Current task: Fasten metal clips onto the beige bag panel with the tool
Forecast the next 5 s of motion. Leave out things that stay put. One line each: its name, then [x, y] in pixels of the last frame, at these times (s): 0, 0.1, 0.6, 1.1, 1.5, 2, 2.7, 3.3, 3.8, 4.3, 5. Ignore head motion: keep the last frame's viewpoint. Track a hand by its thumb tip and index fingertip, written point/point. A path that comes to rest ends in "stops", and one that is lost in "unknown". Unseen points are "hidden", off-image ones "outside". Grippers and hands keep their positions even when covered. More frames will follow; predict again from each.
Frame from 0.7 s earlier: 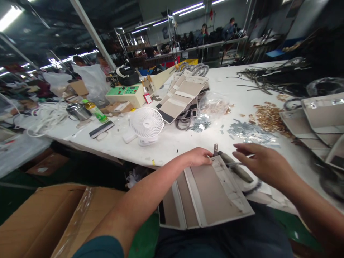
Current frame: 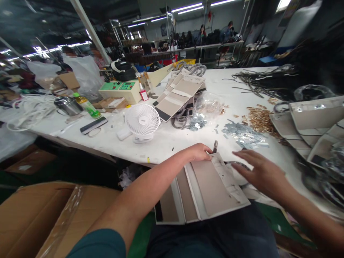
beige bag panel with loop handle: [199, 190] [199, 191] [196, 194] [191, 191] [195, 194] [196, 215] [199, 196] [187, 199] [185, 194] [183, 190] [187, 185]
left hand: [212, 160]/[214, 158] [212, 160]/[213, 157] [209, 183]/[210, 174] [206, 174]/[204, 165] [200, 175]/[193, 163] [202, 192]/[206, 176] [212, 175]/[222, 159] [212, 177]/[210, 174] unknown
right hand: [236, 162]/[234, 153] [225, 169]/[221, 161] [224, 177]/[221, 166] [253, 187]/[258, 177] [232, 208]/[224, 197] [219, 221]/[211, 218] [231, 192]/[219, 191] [227, 196]/[222, 193] unknown

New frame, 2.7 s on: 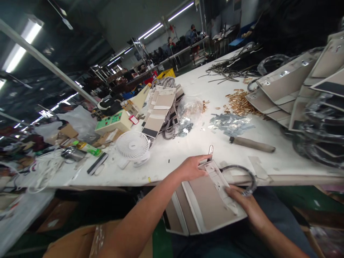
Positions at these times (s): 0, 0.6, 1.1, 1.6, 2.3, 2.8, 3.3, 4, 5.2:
beige bag panel with loop handle: [200, 201] [193, 207] [189, 203] [185, 199] [188, 193] [187, 190] [185, 193] [182, 193] [185, 196]
left hand: [207, 175]/[212, 156] [208, 177]/[206, 174] unknown

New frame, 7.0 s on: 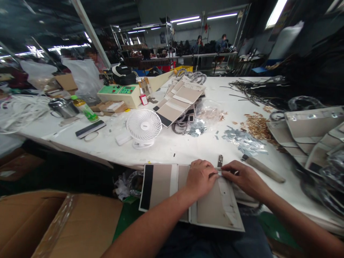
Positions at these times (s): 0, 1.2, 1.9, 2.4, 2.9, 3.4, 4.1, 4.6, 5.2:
gray-handled metal tool: [263, 168] [227, 153] [229, 167] [212, 159] [195, 166] [191, 173] [218, 168] [221, 171] [233, 177]
left hand: [220, 176]/[217, 175] [220, 175]/[221, 176] [219, 173]/[214, 171] [219, 173]/[214, 172] [215, 171]/[214, 172] [217, 171]/[215, 173] [217, 171]/[215, 172] [219, 170]/[215, 172] [226, 236]/[230, 202]
right hand: [226, 170]/[224, 170] [240, 151]/[244, 161] [233, 149]/[233, 160] [229, 156]/[234, 170] [206, 165]/[213, 176] [218, 157]/[227, 171] [226, 158]/[235, 172] [222, 159]/[230, 173] [222, 155]/[229, 168]

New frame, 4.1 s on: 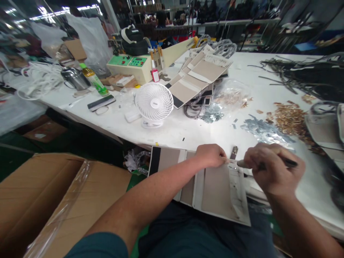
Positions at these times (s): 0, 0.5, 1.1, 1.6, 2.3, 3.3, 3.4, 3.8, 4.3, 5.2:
beige bag panel with loop handle: [197, 183] [197, 183] [197, 180] [197, 177] [196, 175] [191, 175] [191, 175] [192, 176] stops
gray-handled metal tool: [266, 163] [252, 163] [252, 160] [274, 182] [270, 179] [223, 122] [224, 121] [230, 122] [255, 167] [243, 174]
small silver metal clip: hidden hidden hidden hidden hidden hidden hidden [217, 117] [235, 170] [233, 184]
left hand: [228, 160]/[225, 161] [230, 160]/[225, 161] [227, 222]/[237, 194] [222, 211]/[237, 190] [223, 212]/[237, 189] [225, 196]/[230, 188] [225, 196]/[230, 188] [225, 197]/[229, 189] [221, 212]/[235, 190] [221, 212]/[235, 192]
right hand: [250, 150]/[258, 167] [242, 149]/[248, 166] [243, 145]/[247, 160] [274, 163]/[279, 179] [270, 164]/[274, 179] [213, 120]/[213, 119] [214, 121]/[214, 120] [219, 117]/[219, 116] [239, 170]/[236, 169] [238, 184]/[235, 185]

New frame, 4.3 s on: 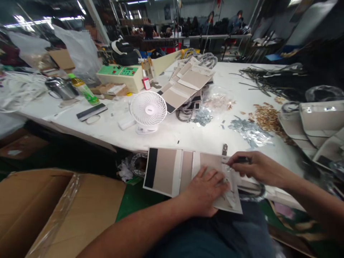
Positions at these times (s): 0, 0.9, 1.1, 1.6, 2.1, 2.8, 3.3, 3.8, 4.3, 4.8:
gray-handled metal tool: [243, 161] [235, 169] [233, 170] [232, 171] [231, 172] [241, 161] [251, 172] [247, 173] [227, 167] [252, 172]
small silver metal clip: [228, 166] [228, 180] stops
right hand: [230, 164]/[228, 164] [231, 178]/[229, 180] [231, 177]/[227, 179] [228, 175]/[226, 177] [227, 175]/[226, 178] [230, 165]/[232, 166] [267, 157]/[268, 166] [244, 159]/[247, 174] [212, 159]/[222, 174] [245, 156]/[251, 172]

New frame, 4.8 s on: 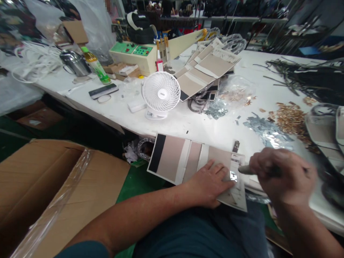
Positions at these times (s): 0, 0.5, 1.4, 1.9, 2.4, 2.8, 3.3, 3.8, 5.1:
beige bag panel with loop handle: [197, 168] [198, 166] [216, 174] hidden hidden [280, 212] [282, 214] [284, 204] [284, 213]
gray-handled metal tool: [271, 171] [261, 172] hidden hidden hidden hidden [277, 176] [272, 172] [293, 167]
small silver metal clip: [233, 176] hidden hidden hidden [305, 239] [229, 175] stops
left hand: [220, 200]/[235, 182] [223, 200]/[235, 181] [237, 210]/[257, 186] unknown
right hand: [266, 153]/[268, 171] [263, 161]/[265, 179] [262, 208]/[253, 197] unknown

